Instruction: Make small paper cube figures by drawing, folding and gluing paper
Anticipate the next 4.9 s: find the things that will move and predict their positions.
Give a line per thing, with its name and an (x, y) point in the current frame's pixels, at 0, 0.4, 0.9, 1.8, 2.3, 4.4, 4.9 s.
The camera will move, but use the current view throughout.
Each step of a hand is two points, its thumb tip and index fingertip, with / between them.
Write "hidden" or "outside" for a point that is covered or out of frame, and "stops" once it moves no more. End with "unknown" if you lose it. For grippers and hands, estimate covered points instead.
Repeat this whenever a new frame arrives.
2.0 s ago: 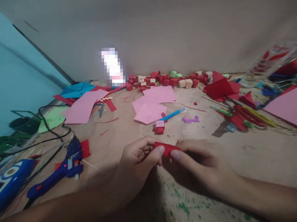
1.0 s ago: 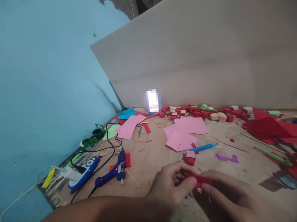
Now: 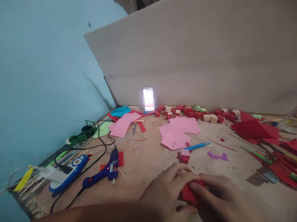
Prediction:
folded red paper square: (192, 192) (190, 190) (189, 177) (182, 184) (177, 183) (152, 120) (152, 120)
left hand: (196, 215)/(200, 179) (192, 205)/(195, 187) (183, 185)/(181, 186) (183, 186)/(183, 182) (182, 183)/(179, 178) (142, 120)/(141, 116) (147, 123)/(146, 119)
right hand: (187, 183)/(188, 198) (186, 180)/(195, 202) (197, 170)/(190, 178) (189, 184)/(185, 184) (191, 189)/(180, 174) (191, 177)/(197, 200) (190, 177)/(196, 201)

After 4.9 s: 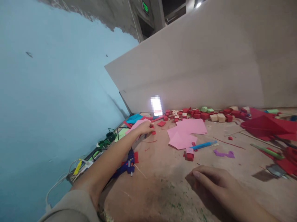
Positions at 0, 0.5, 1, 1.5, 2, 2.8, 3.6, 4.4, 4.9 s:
red paper strip: (153, 129) (172, 132) (189, 170) (186, 169) (188, 169) (191, 174) (184, 168) (183, 166) (182, 165)
left hand: (156, 128)/(155, 125) (171, 127)/(172, 124) (186, 166)/(188, 162) (187, 173)/(189, 165) (185, 171)/(187, 173) (184, 171)/(187, 181) (183, 168)/(186, 174) (185, 171)/(187, 166) (179, 165)/(185, 166)
right hand: (189, 169)/(196, 190) (194, 163)/(188, 160) (192, 170)/(190, 170) (192, 165)/(193, 170) (189, 172)/(187, 174) (188, 176)/(186, 178) (191, 166)/(191, 170) (191, 168)/(190, 167) (190, 168)/(192, 171)

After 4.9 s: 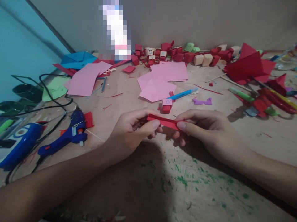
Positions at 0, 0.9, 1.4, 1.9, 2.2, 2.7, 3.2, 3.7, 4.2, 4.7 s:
red paper strip: (164, 122) (167, 125) (176, 132) (175, 136) (174, 134) (169, 131) (163, 125) (163, 123) (165, 119) (170, 126)
left hand: (158, 120)/(166, 121) (164, 125)/(164, 133) (172, 140)/(171, 143) (171, 138)/(163, 151) (172, 137)/(166, 150) (167, 133)/(162, 146) (161, 125)/(157, 137) (161, 124)/(158, 136) (165, 122)/(165, 130) (168, 129)/(173, 130)
right hand: (175, 123)/(175, 127) (172, 139)/(168, 120) (180, 130)/(175, 114) (180, 136)/(169, 117) (182, 132)/(169, 97) (185, 133)/(169, 103) (186, 126)/(178, 108) (188, 118)/(181, 114) (183, 124)/(180, 124) (172, 130)/(172, 136)

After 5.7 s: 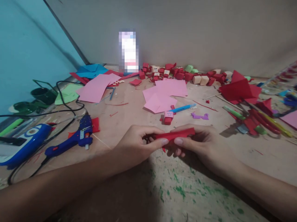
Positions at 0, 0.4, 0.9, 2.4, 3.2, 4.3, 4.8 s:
left hand: (169, 141)/(173, 143) (168, 138)/(171, 144) (169, 146)/(170, 133) (167, 141)/(171, 144) (163, 138)/(168, 143) (165, 137)/(169, 139) (166, 138)/(168, 145)
right hand: (172, 141)/(167, 136) (175, 133)/(170, 140) (175, 133)/(172, 139) (170, 138)/(166, 138) (169, 141)/(162, 134) (171, 137)/(165, 135) (168, 142)/(163, 139)

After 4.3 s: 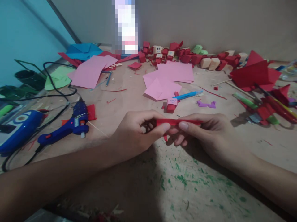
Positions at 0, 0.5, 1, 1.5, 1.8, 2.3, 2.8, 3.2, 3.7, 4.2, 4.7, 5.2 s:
red paper strip: (177, 123) (176, 126) (173, 125) (175, 123) (173, 124) (172, 126) (173, 129) (170, 129) (172, 127) (170, 130) (171, 130) (173, 129)
left hand: (170, 126)/(174, 128) (170, 127)/(172, 135) (167, 125)/(164, 136) (167, 122)/(172, 122) (168, 121)/(172, 124) (168, 121)/(169, 128) (170, 127)/(173, 133) (167, 126)/(168, 136) (167, 125)/(169, 135) (168, 127)/(170, 137) (167, 127)/(170, 135) (169, 130)/(169, 135)
right hand: (176, 126)/(169, 124) (173, 131)/(167, 128) (171, 127)/(167, 134) (177, 122)/(167, 119) (181, 123)/(170, 114) (179, 124)/(169, 118) (171, 126)/(170, 138) (172, 127)/(169, 135) (173, 123)/(168, 135) (171, 127)/(167, 137) (171, 127)/(167, 135) (175, 125)/(173, 138)

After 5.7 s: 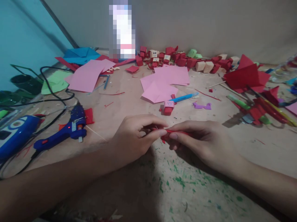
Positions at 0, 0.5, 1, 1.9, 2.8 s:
red paper strip: (169, 131) (169, 131) (169, 126) (170, 132) (186, 146)
left hand: (166, 130)/(169, 129) (162, 128)/(167, 133) (161, 123)/(166, 123) (162, 129)/(165, 137) (187, 148)/(179, 159)
right hand: (169, 134)/(166, 139) (172, 134)/(165, 134) (177, 127)/(170, 135) (176, 132)/(170, 140) (227, 123)/(215, 126)

